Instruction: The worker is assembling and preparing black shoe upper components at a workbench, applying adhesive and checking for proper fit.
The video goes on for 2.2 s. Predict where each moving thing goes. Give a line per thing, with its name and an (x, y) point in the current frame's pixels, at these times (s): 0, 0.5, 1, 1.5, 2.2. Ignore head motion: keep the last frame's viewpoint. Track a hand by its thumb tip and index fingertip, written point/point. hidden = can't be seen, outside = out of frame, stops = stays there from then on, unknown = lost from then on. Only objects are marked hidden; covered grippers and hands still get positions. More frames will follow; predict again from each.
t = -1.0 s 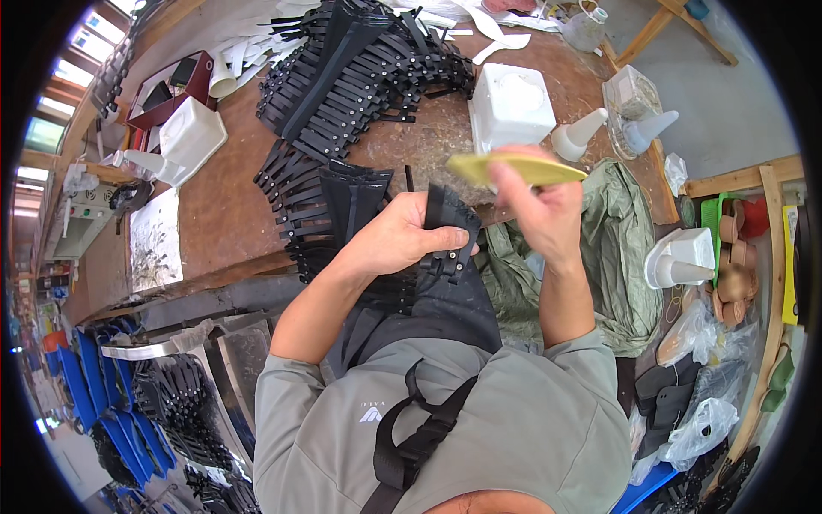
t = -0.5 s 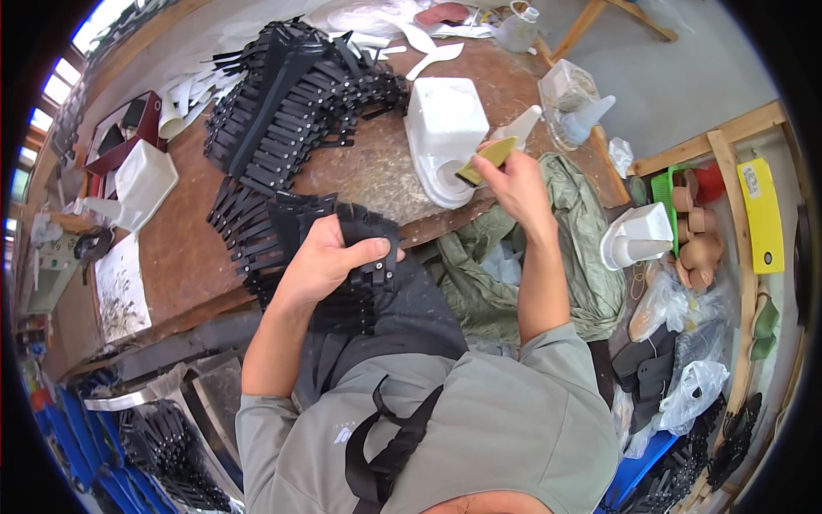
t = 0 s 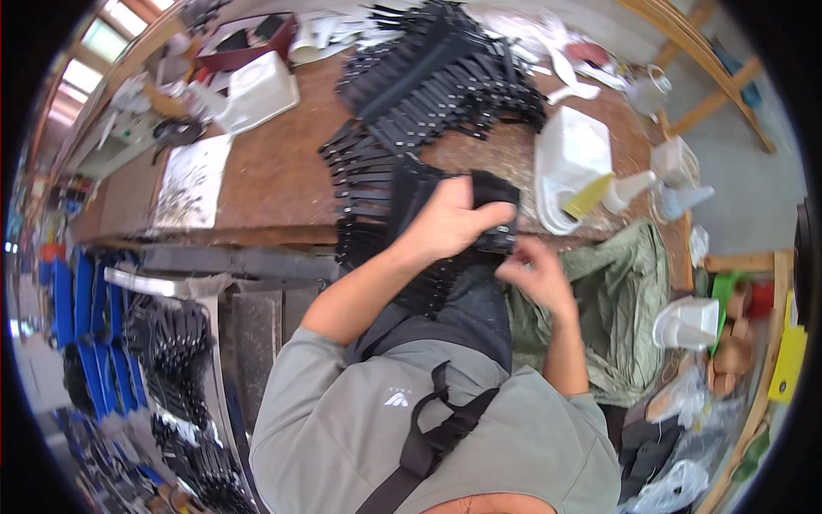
black strappy shoe upper: (408, 212) (390, 215) (390, 172) outside outside
left hand: (507, 209)/(509, 209) (387, 301)/(394, 306) (335, 274)/(349, 242) outside (355, 160)/(358, 155)
right hand: (499, 273)/(506, 246) (418, 232)/(410, 223) (439, 229)/(420, 189) unknown

